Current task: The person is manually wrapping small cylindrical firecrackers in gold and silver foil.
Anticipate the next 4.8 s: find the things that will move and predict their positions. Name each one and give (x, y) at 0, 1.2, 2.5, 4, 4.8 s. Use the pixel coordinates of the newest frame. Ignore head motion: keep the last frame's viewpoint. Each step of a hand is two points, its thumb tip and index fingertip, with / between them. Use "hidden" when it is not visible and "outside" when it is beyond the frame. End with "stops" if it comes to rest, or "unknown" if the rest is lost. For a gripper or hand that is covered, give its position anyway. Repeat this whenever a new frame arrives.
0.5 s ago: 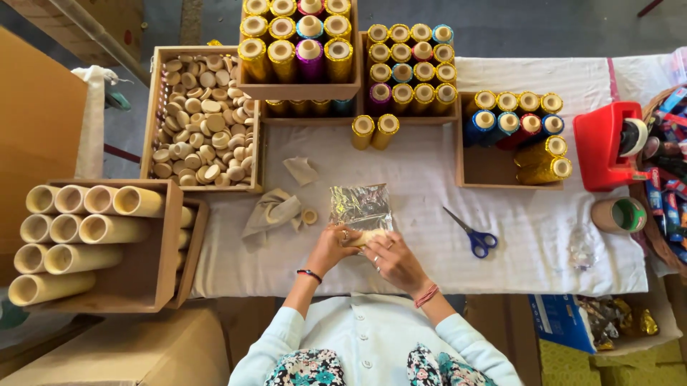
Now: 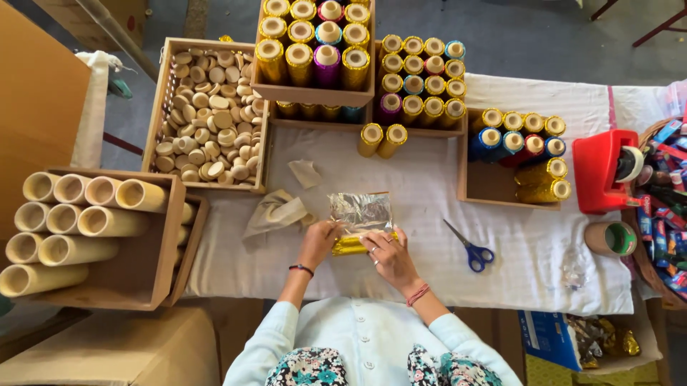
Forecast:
gold and silver foil sheet: (360, 220) (362, 219) (363, 217) (366, 230) (367, 239)
cardboard firecracker tube: (356, 244) (372, 236) (372, 236) (364, 237) (367, 240)
left hand: (343, 228)/(345, 223) (352, 246)/(357, 226) (352, 244)/(359, 227) (345, 225)/(344, 220) (351, 254)/(361, 227)
right hand: (371, 253)/(362, 238) (379, 215)/(376, 214) (376, 214)/(376, 209) (378, 247)/(377, 228) (376, 248)/(370, 234)

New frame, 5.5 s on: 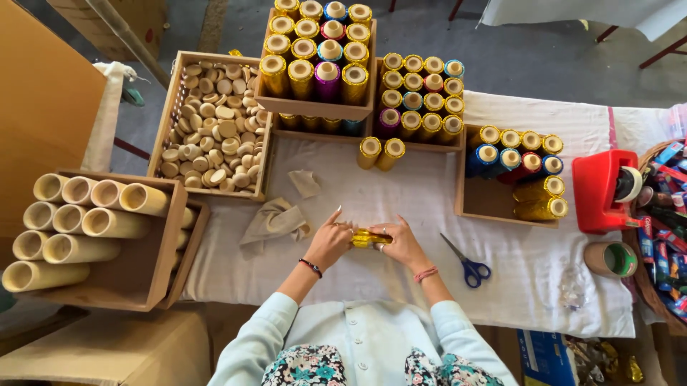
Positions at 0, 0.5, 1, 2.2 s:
gold and silver foil sheet: (367, 238) (369, 233) (370, 231) (402, 236)
cardboard firecracker tube: (367, 239) (369, 234) (370, 232) (411, 250)
left hand: (350, 244)/(356, 234) (353, 239)/(356, 228) (352, 233)/(357, 221) (364, 255)/(361, 234)
right hand: (377, 248)/(369, 232) (376, 247)/(370, 226) (376, 244)/(369, 222) (393, 251)/(412, 222)

